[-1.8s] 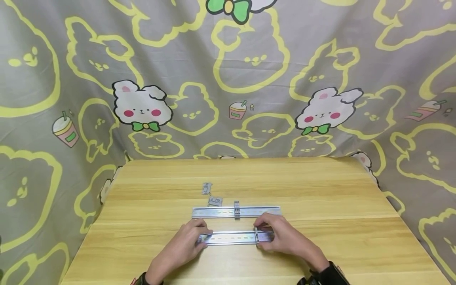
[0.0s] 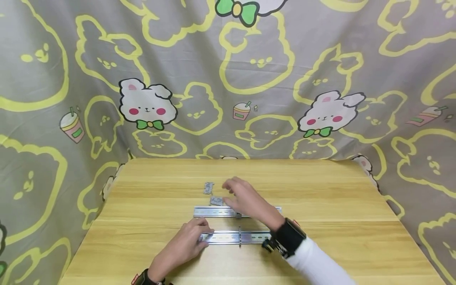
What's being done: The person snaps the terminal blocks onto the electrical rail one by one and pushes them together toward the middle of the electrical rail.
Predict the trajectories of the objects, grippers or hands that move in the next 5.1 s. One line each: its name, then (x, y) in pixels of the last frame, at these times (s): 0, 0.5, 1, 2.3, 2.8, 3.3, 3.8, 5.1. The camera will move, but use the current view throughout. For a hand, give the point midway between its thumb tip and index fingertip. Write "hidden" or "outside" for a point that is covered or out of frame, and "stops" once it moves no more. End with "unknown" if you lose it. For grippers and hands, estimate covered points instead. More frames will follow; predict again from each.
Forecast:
grey terminal block: (209, 188) (208, 188) (205, 187) (260, 211) (282, 226) (289, 235) (291, 235) (254, 236)
right hand: (223, 196) (207, 189) (206, 192) (259, 213) (285, 229) (292, 237) (292, 238) (255, 238)

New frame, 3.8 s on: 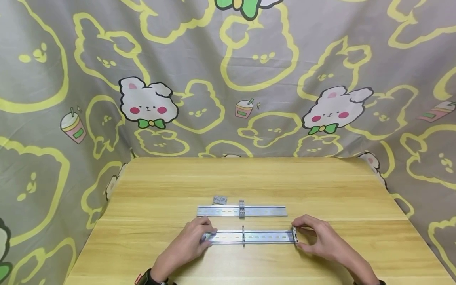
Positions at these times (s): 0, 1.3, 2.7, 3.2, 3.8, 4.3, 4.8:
grey terminal block: (295, 235) (257, 236) (248, 235) stops
right hand: (296, 238) (259, 239) (249, 233) (232, 200) (217, 198) (216, 198) (223, 192)

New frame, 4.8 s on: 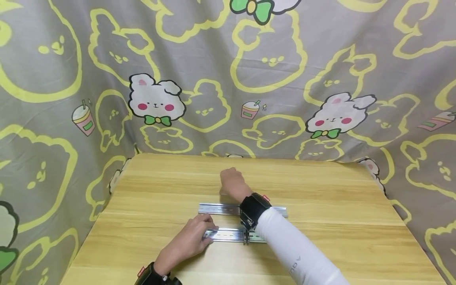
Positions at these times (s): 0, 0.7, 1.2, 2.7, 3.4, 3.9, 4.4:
grey terminal block: hidden (253, 192) (277, 208) (296, 235) (295, 236) (287, 236) (269, 235)
right hand: (226, 191) (253, 195) (274, 212) (298, 239) (297, 239) (288, 239) (270, 239)

